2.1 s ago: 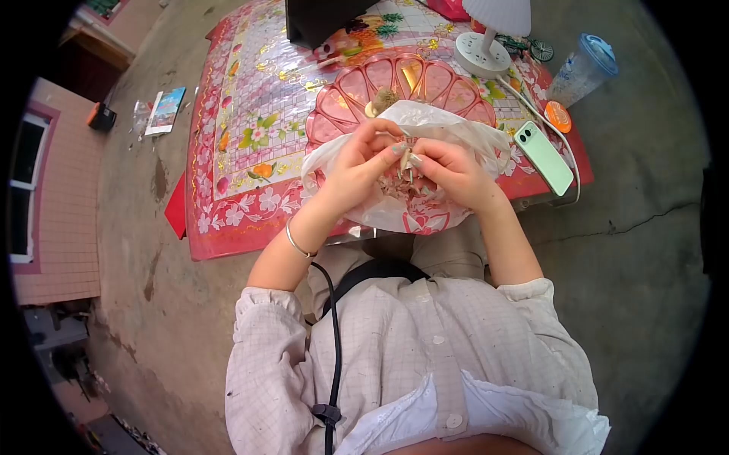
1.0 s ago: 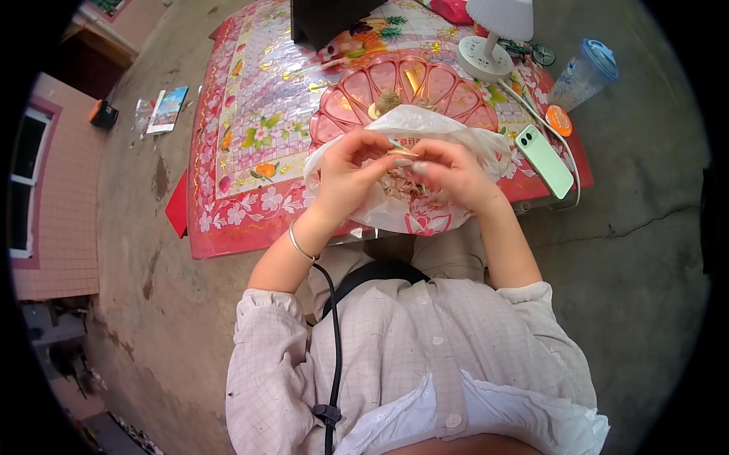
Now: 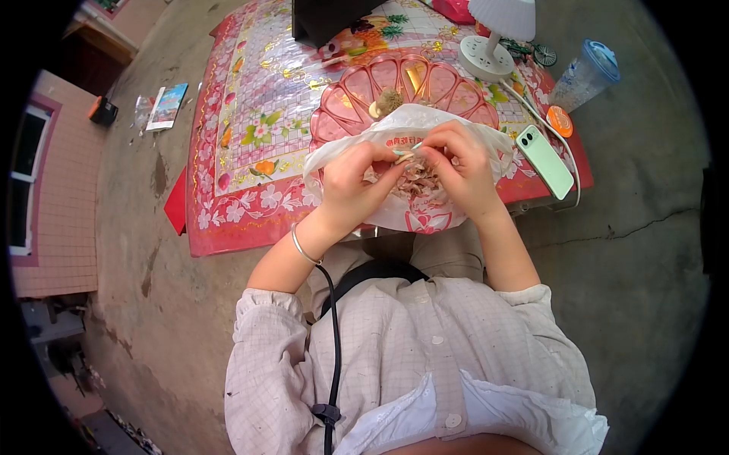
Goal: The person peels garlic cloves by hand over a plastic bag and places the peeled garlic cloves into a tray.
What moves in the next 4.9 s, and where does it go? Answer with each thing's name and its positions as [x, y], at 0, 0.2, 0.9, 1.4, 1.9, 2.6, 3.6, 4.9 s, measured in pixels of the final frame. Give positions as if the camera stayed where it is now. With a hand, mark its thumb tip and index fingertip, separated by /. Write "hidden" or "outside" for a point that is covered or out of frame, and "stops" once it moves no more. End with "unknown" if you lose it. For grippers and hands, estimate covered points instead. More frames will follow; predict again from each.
garlic clove: [406, 157] [404, 154] [414, 162] [416, 156] [380, 142] [402, 153] [410, 163] [412, 161]
left hand: [399, 163]/[392, 156] [398, 160]/[388, 153] [405, 168]/[394, 163] [410, 160]/[413, 153] [371, 128]/[382, 135] [397, 141]/[397, 145] [400, 151]/[399, 152] [402, 157]/[398, 157]
right hand: [423, 150]/[428, 144] [440, 136]/[441, 135] [425, 146]/[423, 165] [428, 141]/[426, 157] [419, 172]/[427, 181] [407, 164]/[409, 158] [420, 170]/[412, 166] [419, 165]/[413, 165]

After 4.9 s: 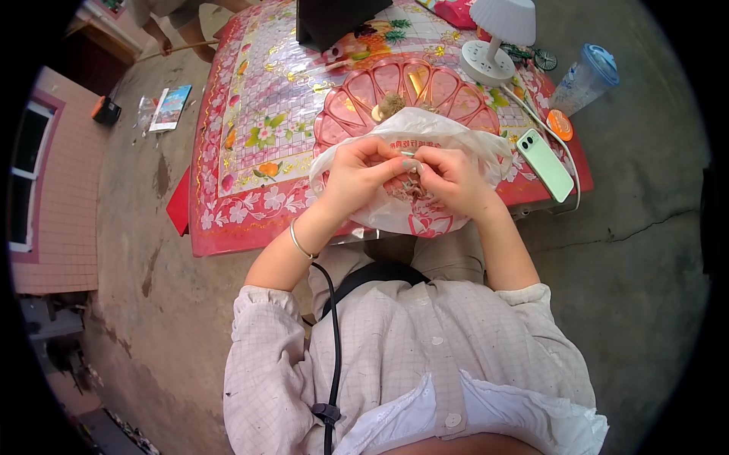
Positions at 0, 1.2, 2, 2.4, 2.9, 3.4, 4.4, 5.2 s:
garlic clove: [413, 163] [409, 166] [408, 163] [399, 140] [413, 155] [417, 160] [407, 150] [408, 160]
left hand: [404, 159]/[401, 159] [401, 157]/[400, 162] [401, 162]/[399, 150] [383, 142]/[388, 126] [400, 156]/[406, 146] [406, 162]/[411, 154] [395, 147]/[403, 144] [399, 162]/[396, 145]
right hand: [420, 167]/[415, 167] [419, 167]/[412, 173] [430, 150]/[431, 161] [419, 157]/[416, 145] [425, 165]/[416, 162] [427, 162]/[422, 170] [421, 157]/[421, 167] [429, 168]/[416, 173]

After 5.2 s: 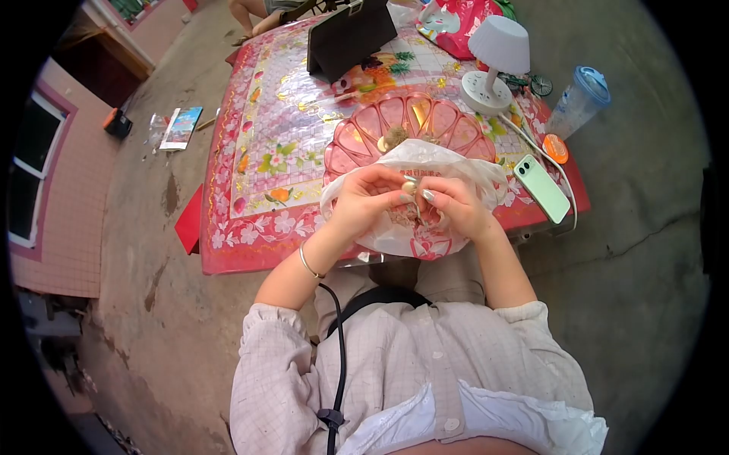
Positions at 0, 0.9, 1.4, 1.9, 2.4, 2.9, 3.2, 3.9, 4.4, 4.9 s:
garlic clove: [410, 188] [419, 199] [408, 183] [407, 179] [411, 181] [408, 181] [417, 191] [398, 174] hidden hidden
white plastic bag with red print: [412, 201] [412, 201] [412, 201] [412, 201] [412, 201] [412, 201] [412, 201] [412, 201] [405, 213] [412, 217]
left hand: [401, 189]/[399, 174] [412, 204]/[415, 188] [404, 179]/[418, 170] [399, 175]/[410, 163] [404, 181]/[411, 170] [399, 178]/[411, 167] [405, 184]/[418, 172] [387, 179]/[383, 164] [368, 133]/[364, 126] [376, 165]/[377, 156]
right hand: [428, 194]/[417, 199] [424, 200]/[415, 210] [432, 195]/[426, 206] [446, 170]/[441, 186] [418, 188]/[421, 191] [422, 189]/[430, 194] [411, 198]/[420, 197] [442, 163]/[435, 168] [418, 202]/[429, 212] [415, 215]/[432, 225]

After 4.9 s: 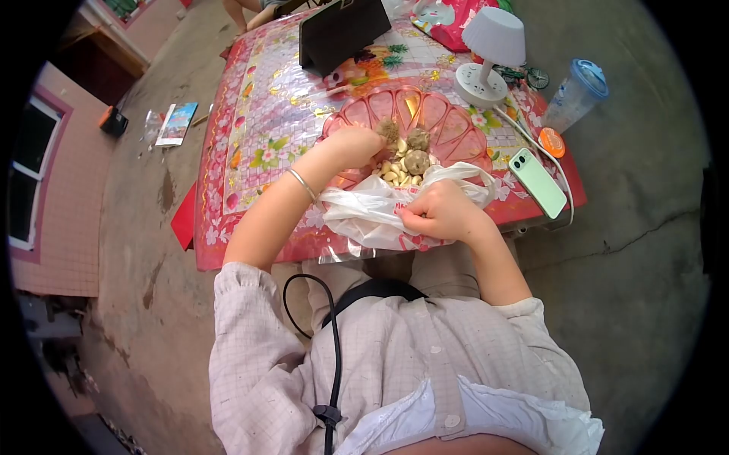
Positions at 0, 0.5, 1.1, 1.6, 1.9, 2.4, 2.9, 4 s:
white plastic bag with red print: [401, 213] [407, 186] stops
left hand: [367, 159]/[368, 150] [367, 106]/[365, 104] [407, 163]/[403, 169] [407, 168]/[401, 172] [406, 175]/[396, 177] [403, 173]/[409, 165] [406, 179]/[407, 162] [408, 188]/[412, 170]
right hand: [405, 210]/[422, 220] [409, 173]/[419, 127] [416, 183]/[412, 191] [417, 183]/[410, 194] [413, 184]/[405, 194] [424, 171]/[420, 184] [425, 171]/[408, 174] [427, 176]/[413, 188]

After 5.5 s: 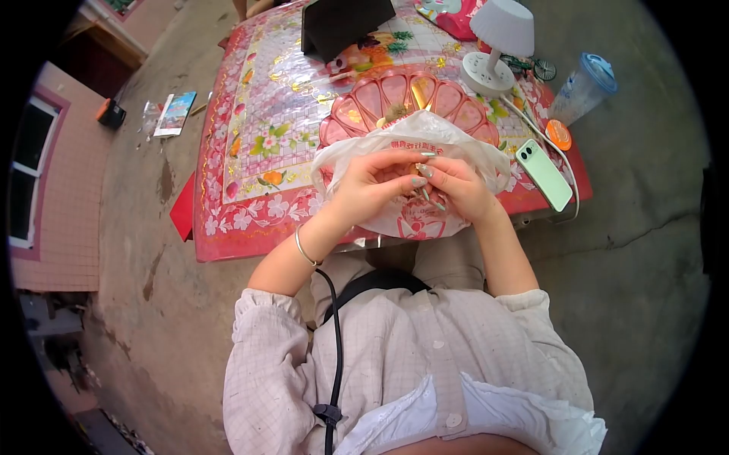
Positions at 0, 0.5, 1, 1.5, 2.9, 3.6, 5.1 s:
garlic clove: [417, 171] [399, 162] [411, 174] [427, 164] [417, 182] [417, 180] [424, 168]
left hand: [416, 178]/[421, 158] [395, 164]/[395, 147] [403, 174]/[405, 162] [410, 179]/[413, 164] [414, 191]/[421, 169] [411, 184]/[418, 171] [410, 165]/[414, 160]
right hand: [428, 165]/[415, 179] [430, 171]/[439, 189] [415, 184]/[413, 198] [418, 171]/[411, 153] [421, 179]/[419, 186] [423, 192]/[419, 195] [436, 156]/[415, 162]

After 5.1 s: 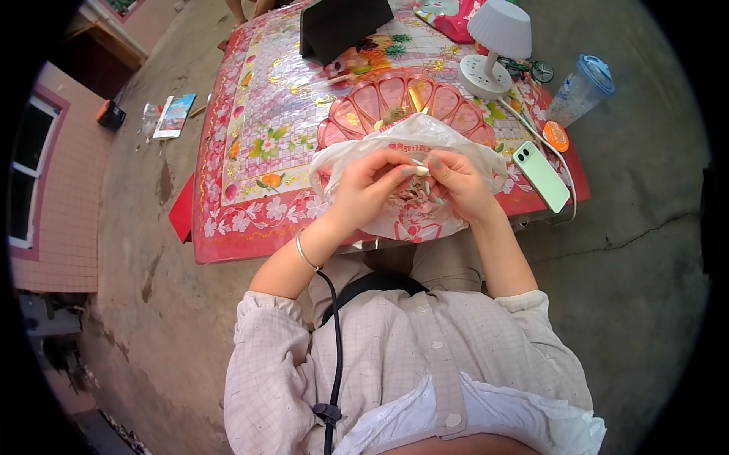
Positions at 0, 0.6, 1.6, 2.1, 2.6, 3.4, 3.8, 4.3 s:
garlic clove: [420, 171] [412, 170] [407, 164] [408, 166] [410, 169] [406, 164] [410, 171] [419, 170]
left hand: [406, 168]/[411, 162] [404, 164]/[417, 162] [394, 164]/[395, 147] [394, 167]/[390, 148] [399, 172]/[399, 151] [402, 173]/[399, 149] [411, 185]/[400, 151] [404, 181]/[405, 164]
right hand: [432, 158]/[411, 164] [424, 166]/[414, 176] [421, 157]/[417, 168] [423, 159]/[412, 170] [424, 157]/[418, 172] [428, 156]/[424, 159] [419, 165]/[413, 156] [433, 159]/[422, 152]

